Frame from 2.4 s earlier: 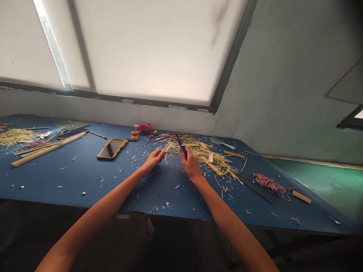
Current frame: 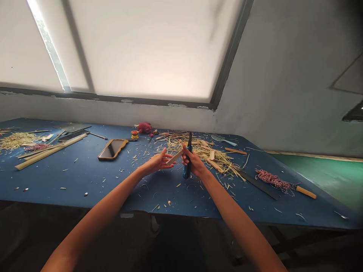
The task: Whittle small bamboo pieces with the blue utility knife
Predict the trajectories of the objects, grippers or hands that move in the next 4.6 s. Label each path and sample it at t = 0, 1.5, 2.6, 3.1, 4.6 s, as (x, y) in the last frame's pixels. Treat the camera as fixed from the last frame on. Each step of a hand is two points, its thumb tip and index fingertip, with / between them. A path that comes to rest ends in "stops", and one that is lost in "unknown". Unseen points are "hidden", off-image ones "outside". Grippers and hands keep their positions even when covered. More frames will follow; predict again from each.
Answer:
blue utility knife: (188, 156) (178, 152) (177, 154) (178, 155) (186, 149)
narrow pale bamboo slat: (175, 157) (164, 145) (164, 146) (164, 146) (149, 136)
left hand: (167, 149)/(174, 158) (166, 147)/(167, 153) (164, 150)/(163, 152) (163, 150)/(161, 152) (150, 138)/(154, 142)
right hand: (184, 147)/(184, 154) (176, 154)/(179, 154) (175, 155)/(180, 158) (175, 155)/(180, 159) (183, 149)/(189, 150)

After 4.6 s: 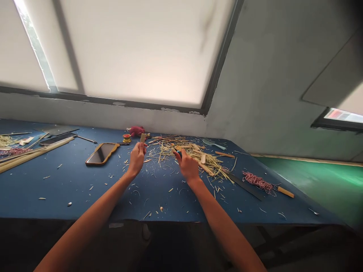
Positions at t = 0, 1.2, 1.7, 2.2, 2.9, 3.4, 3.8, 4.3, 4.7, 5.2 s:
blue utility knife: (179, 153) (198, 157) (187, 155) (179, 160) (192, 150) (192, 151) (189, 155) (189, 159) (190, 149) (174, 155)
narrow pale bamboo slat: (142, 141) (151, 162) stops
plain tan bamboo slat: (205, 168) (184, 153) (164, 151) (162, 152) (157, 149) (165, 150) (173, 154) (175, 160) (166, 156) (166, 153)
left hand: (143, 143)/(148, 147) (168, 161)/(171, 161) (167, 158)/(167, 160) (165, 157)/(167, 159) (163, 153)/(163, 157) (169, 162)/(169, 157) (169, 161)/(172, 160) (170, 161)/(175, 168) (169, 162)/(169, 164) (168, 160)/(169, 163)
right hand: (176, 153)/(182, 154) (187, 155)/(191, 157) (176, 153)/(179, 156) (169, 162)/(174, 166) (184, 152)/(185, 149) (185, 150)/(188, 154) (184, 150)/(182, 154) (184, 150)/(183, 153) (186, 151)/(187, 144) (176, 159)/(174, 155)

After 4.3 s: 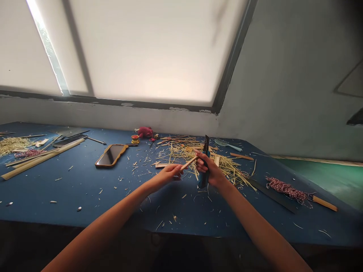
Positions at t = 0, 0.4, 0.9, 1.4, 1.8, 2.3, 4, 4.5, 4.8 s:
blue utility knife: (204, 162) (204, 151) (186, 157) (194, 152) (192, 155) (192, 148) (226, 146) (216, 140) (213, 143)
plain tan bamboo slat: (188, 163) (177, 158) (177, 155) (174, 158) (179, 159) (177, 157) (166, 153) (168, 153) (172, 156)
left hand: (182, 164)/(188, 172) (181, 164)/(180, 167) (180, 163)/(180, 166) (177, 163)/(177, 166) (177, 163)/(178, 168) (176, 159)/(176, 166) (175, 158)/(175, 158) (176, 158)/(176, 159) (178, 160)/(178, 162)
right hand: (199, 152)/(196, 155) (200, 153)/(200, 145) (189, 162)/(186, 157) (193, 157)/(196, 142) (191, 158)/(190, 144) (193, 156)/(191, 147) (224, 160)/(227, 156) (217, 151)/(219, 145) unknown

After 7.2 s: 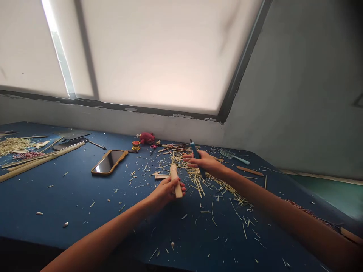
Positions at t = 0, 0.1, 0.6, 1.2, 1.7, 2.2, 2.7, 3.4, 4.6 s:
blue utility knife: (197, 156) (202, 151) (203, 158) (179, 163) (199, 142) (199, 152) (207, 142) (211, 152) (205, 183)
plain tan bamboo slat: (178, 190) (174, 190) (174, 189) (173, 188) (171, 188) (172, 184) (172, 184) (170, 174) (176, 194)
bamboo slat with a hole: (175, 178) (173, 178) (173, 175) (170, 175) (169, 177) (171, 177) (171, 177) (171, 171) (178, 182)
short bamboo piece: (228, 171) (228, 171) (200, 165) (174, 171) (171, 174) (173, 177) (173, 177) hidden (186, 185)
long bamboo slat with a hole: hidden hidden hidden hidden hidden hidden hidden (188, 157) (183, 203)
left hand: (180, 175)/(181, 179) (179, 178)/(179, 179) (177, 176)/(178, 180) (173, 172)/(179, 176) (177, 177)/(175, 177) (178, 178)/(176, 179) (179, 178)/(177, 180) (177, 173)/(176, 177) (187, 184)/(188, 180)
right hand: (187, 161)/(189, 158) (194, 162)/(193, 157) (205, 168)/(204, 164) (178, 177)/(182, 174) (193, 153)/(195, 153) (197, 156)/(197, 154) (202, 156)/(205, 152) (198, 155)/(207, 153) (193, 185)/(201, 182)

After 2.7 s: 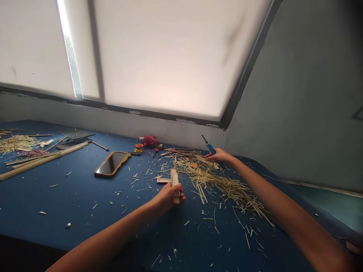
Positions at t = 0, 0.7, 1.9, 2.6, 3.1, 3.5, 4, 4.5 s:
blue utility knife: (210, 148) (215, 158) (209, 189) (236, 160) (217, 157) (221, 144) (195, 168) hidden
plain tan bamboo slat: (175, 189) (173, 179) (180, 200) (180, 204) (183, 206) (186, 208) stops
bamboo slat with a hole: (174, 182) (174, 175) (180, 187) (181, 191) (185, 189) (185, 196) stops
short bamboo piece: (176, 181) hidden (189, 190) (187, 195) (194, 194) (197, 201) stops
long bamboo slat with a hole: hidden (192, 162) (186, 208) (187, 219) (191, 218) stops
wide flat bamboo slat: hidden hidden hidden hidden hidden (211, 151) (171, 169) (70, 147)
brown bamboo slat: hidden hidden hidden (215, 165) (215, 165) (222, 161) (191, 190) hidden
left hand: (182, 183)/(180, 185) (180, 178)/(179, 182) (191, 190)/(191, 185) (193, 198)/(190, 187) (191, 193)/(191, 181) (186, 183)/(187, 174) (164, 160)/(164, 161) (76, 144)/(73, 146)
right hand: (204, 161)/(208, 158) (202, 161)/(211, 159) (198, 190)/(205, 188) (235, 167)/(233, 163) (216, 159)/(217, 157) (211, 156)/(219, 153) (186, 178)/(187, 174) unknown

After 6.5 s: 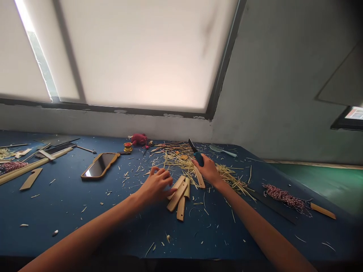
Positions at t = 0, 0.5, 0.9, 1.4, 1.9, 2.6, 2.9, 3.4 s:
blue utility knife: (198, 156) (192, 168) (201, 166) (200, 164) (202, 164) (201, 162) (201, 160) (178, 169)
bamboo slat with a hole: (177, 185) (177, 185) (177, 183) (175, 183) (175, 182) (176, 172) (177, 170) (165, 164)
brown bamboo slat: (200, 178) (200, 178) (200, 178) (200, 177) (195, 175) (190, 174) (190, 174) hidden
left hand: (176, 189)/(172, 186) (181, 197)/(173, 194) (176, 190)/(172, 193) (175, 190)/(169, 190) (173, 186)/(167, 190) (169, 175)/(170, 180) (173, 179)/(174, 188) (168, 174)/(170, 179)
right hand: (192, 159)/(195, 160) (189, 181)/(187, 179) (196, 176)/(202, 176) (199, 178)/(202, 174) (196, 174)/(197, 170) (188, 164)/(198, 166) (188, 161)/(196, 165) (176, 175)/(184, 176)

